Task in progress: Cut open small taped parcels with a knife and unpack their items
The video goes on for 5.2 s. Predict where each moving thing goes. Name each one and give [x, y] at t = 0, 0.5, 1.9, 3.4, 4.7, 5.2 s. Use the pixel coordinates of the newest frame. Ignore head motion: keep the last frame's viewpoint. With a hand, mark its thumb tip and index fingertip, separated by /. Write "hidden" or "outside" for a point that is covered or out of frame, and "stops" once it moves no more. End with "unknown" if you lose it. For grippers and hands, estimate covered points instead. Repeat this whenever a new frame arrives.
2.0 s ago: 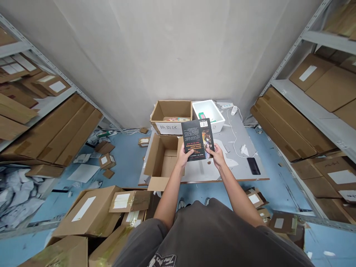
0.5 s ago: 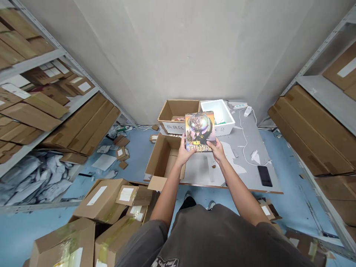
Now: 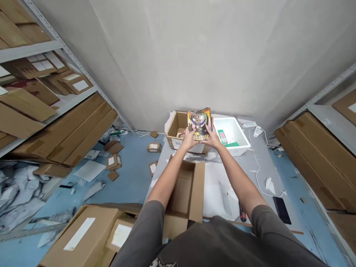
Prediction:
book with colorful cover: [199, 125] [192, 133] hidden hidden hidden hidden
open cardboard shipping box: [182, 194] [182, 194] [182, 194] [182, 179] outside outside
clear plastic wrapping: [228, 199] [228, 199] [215, 200] [180, 185] hidden hidden
left hand: [202, 144]/[197, 130] [196, 137]/[195, 126] [214, 208]/[215, 208] [169, 214]/[169, 209] outside [210, 243]/[207, 223]
right hand: [199, 142]/[205, 125] [203, 138]/[207, 126] [221, 209]/[217, 205] [185, 214]/[190, 204] outside [253, 220]/[250, 203]

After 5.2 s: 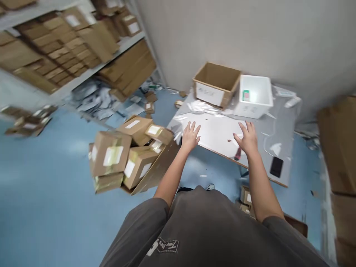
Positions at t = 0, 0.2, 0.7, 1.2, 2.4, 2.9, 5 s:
large taped box with white label: [110, 154] [110, 154] [110, 155] [116, 153] [113, 163] [109, 163] [95, 167]
small oblong taped parcel: [108, 182] [108, 182] [108, 182] [108, 182] [108, 182] [101, 180] [98, 185]
left hand: [198, 138]/[200, 127] [150, 145]/[146, 134] [91, 178]/[76, 175] [111, 171]/[96, 170] [107, 178]/[103, 175] [107, 182]/[100, 185] [95, 163]/[93, 166]
right hand: [234, 134]/[237, 124] [176, 126]/[174, 114] [101, 152]/[90, 143] [110, 152]/[105, 143] [104, 148]/[96, 146] [111, 177]/[104, 163] [96, 157]/[94, 153]

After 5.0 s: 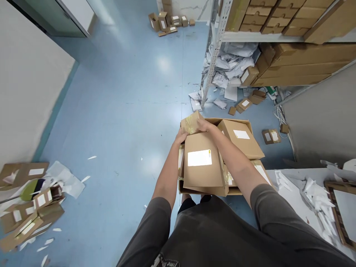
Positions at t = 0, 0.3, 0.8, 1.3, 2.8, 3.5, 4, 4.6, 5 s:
large taped box with white label: [203, 161] [203, 161] [203, 161] [201, 159] [212, 131] stops
small oblong taped parcel: [181, 159] [181, 159] [181, 159] hidden [181, 159] [196, 162] [305, 206] outside [315, 243]
left hand: [189, 132]/[183, 127] [187, 129]/[181, 122] [180, 133]/[175, 129] unknown

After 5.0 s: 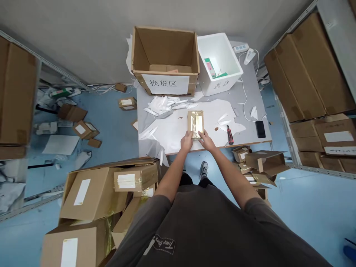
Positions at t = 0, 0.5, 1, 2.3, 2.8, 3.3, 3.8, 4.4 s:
small oblong taped parcel: [195, 125] [194, 125] [199, 129] [193, 129] [196, 128] [193, 130] [189, 131] [189, 128]
left hand: [192, 139]/[194, 131] [191, 140]/[187, 127] [197, 141]/[188, 132] stops
right hand: [200, 139]/[198, 130] [199, 139]/[199, 128] [197, 140]/[193, 133] [201, 144]/[200, 134] [198, 144]/[194, 137] [201, 143]/[199, 134] [196, 148]/[191, 139] [197, 141]/[194, 134]

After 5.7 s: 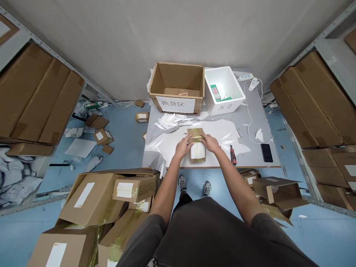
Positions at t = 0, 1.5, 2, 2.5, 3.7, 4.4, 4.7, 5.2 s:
red and black utility knife: [233, 156] [233, 156] [233, 156] [233, 156] [232, 152] [191, 141] [190, 142] [197, 151]
left hand: [192, 144]/[191, 136] [188, 135]/[184, 129] [193, 150]/[191, 140] [189, 141]/[185, 136] [193, 152]/[189, 145] [187, 145]/[182, 139] [184, 145]/[182, 140] [184, 147]/[183, 141]
right hand: [201, 140]/[200, 135] [200, 135]/[199, 129] [200, 148]/[199, 139] [197, 142]/[196, 134] [231, 156]/[233, 154] [193, 143]/[190, 138] [191, 145]/[188, 141] [199, 154]/[196, 149]

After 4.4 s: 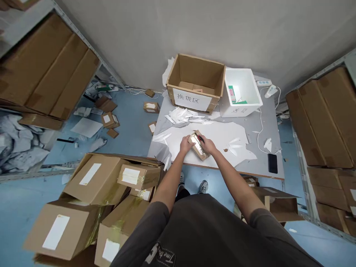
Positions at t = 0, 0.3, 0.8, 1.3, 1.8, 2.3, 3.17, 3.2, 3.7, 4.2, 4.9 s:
red and black utility knife: [200, 139] [197, 140] [204, 150] [209, 155] [215, 161] [233, 155] [217, 152] [217, 151] [216, 157] [228, 156] [217, 151]
left hand: [195, 142]/[191, 135] [192, 142]/[190, 136] [191, 143]/[191, 137] [191, 142]/[190, 138] [192, 144]/[194, 137] [199, 156]/[204, 151] [200, 153]/[202, 146] [200, 153]/[202, 146] [202, 154]/[203, 146] [201, 148]/[204, 141] [201, 147]/[203, 141]
right hand: [202, 141]/[200, 135] [199, 143]/[197, 138] [206, 153]/[203, 148] unknown

